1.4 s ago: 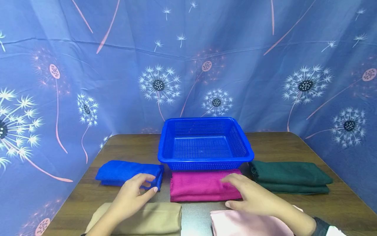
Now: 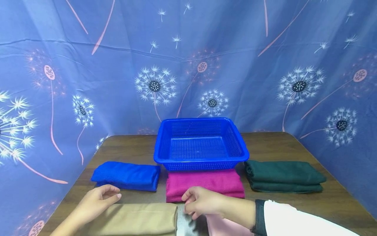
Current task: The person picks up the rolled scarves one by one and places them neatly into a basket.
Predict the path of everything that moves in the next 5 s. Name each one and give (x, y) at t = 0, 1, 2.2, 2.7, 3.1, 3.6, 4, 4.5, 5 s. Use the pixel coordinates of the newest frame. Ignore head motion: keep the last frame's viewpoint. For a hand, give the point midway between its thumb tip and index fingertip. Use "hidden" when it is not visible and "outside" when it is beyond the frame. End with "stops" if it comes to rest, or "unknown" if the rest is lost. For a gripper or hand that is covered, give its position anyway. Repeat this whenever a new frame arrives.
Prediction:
beige folded scarf: (131, 219) (131, 219) (130, 220) (131, 218) (136, 217) (147, 214) (161, 213) (175, 211) (181, 204)
left hand: (121, 196) (104, 209) unknown
right hand: (187, 210) (171, 224) (169, 219) (169, 216) (176, 210) (190, 207) (203, 203) (215, 201) (221, 194)

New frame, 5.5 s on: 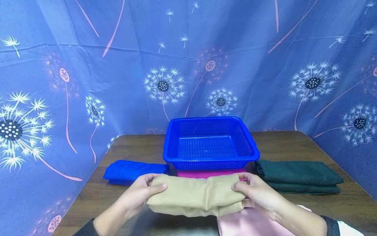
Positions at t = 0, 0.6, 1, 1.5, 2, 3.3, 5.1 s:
beige folded scarf: (197, 194) (199, 183) (200, 174) (203, 156) (204, 145) (207, 133) (206, 145)
left hand: (168, 183) (171, 172) (175, 164) (180, 147) (183, 137) (186, 127) (188, 133)
right hand: (235, 184) (236, 173) (236, 163) (238, 145) (237, 135) (236, 126) (233, 134)

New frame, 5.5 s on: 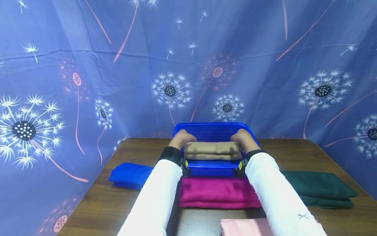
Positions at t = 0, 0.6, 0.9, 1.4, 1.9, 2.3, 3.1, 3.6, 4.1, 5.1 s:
left hand: (194, 138) (197, 143) (199, 149) (194, 161) (190, 180) (185, 191) (166, 180) (146, 162) (124, 159) (124, 167)
right hand: (240, 138) (231, 149) (230, 155) (232, 166) (230, 186) (218, 199) (182, 202) (175, 187) (173, 185) (171, 179)

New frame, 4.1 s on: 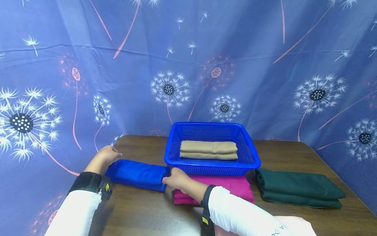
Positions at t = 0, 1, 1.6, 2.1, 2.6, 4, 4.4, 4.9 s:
left hand: (121, 156) (120, 164) (121, 163) (119, 162) (120, 164) (119, 165) (120, 165) (125, 160)
right hand: (169, 182) (167, 176) (164, 178) (161, 179) (163, 179) (161, 180) (165, 179) (173, 173)

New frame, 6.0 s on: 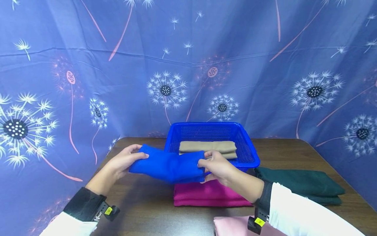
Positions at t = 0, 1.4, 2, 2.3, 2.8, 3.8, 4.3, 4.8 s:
blue folded scarf: (169, 165) (202, 148) (208, 147) (208, 151) (208, 156) stops
left hand: (149, 153) (180, 140) (185, 141) (188, 148) (189, 154) (189, 156) (188, 154) (186, 153)
right hand: (204, 162) (233, 146) (236, 144) (238, 147) (238, 154) (236, 159) (237, 154) (243, 154)

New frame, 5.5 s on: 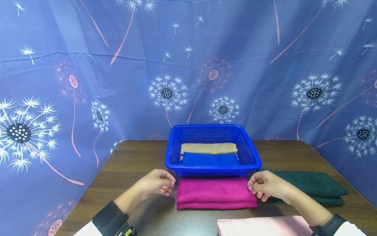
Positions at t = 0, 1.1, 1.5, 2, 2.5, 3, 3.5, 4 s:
left hand: (177, 186) (180, 194) (185, 192) (190, 192) stops
right hand: (255, 191) (256, 188) (253, 186) (251, 186) (249, 187) (248, 190) stops

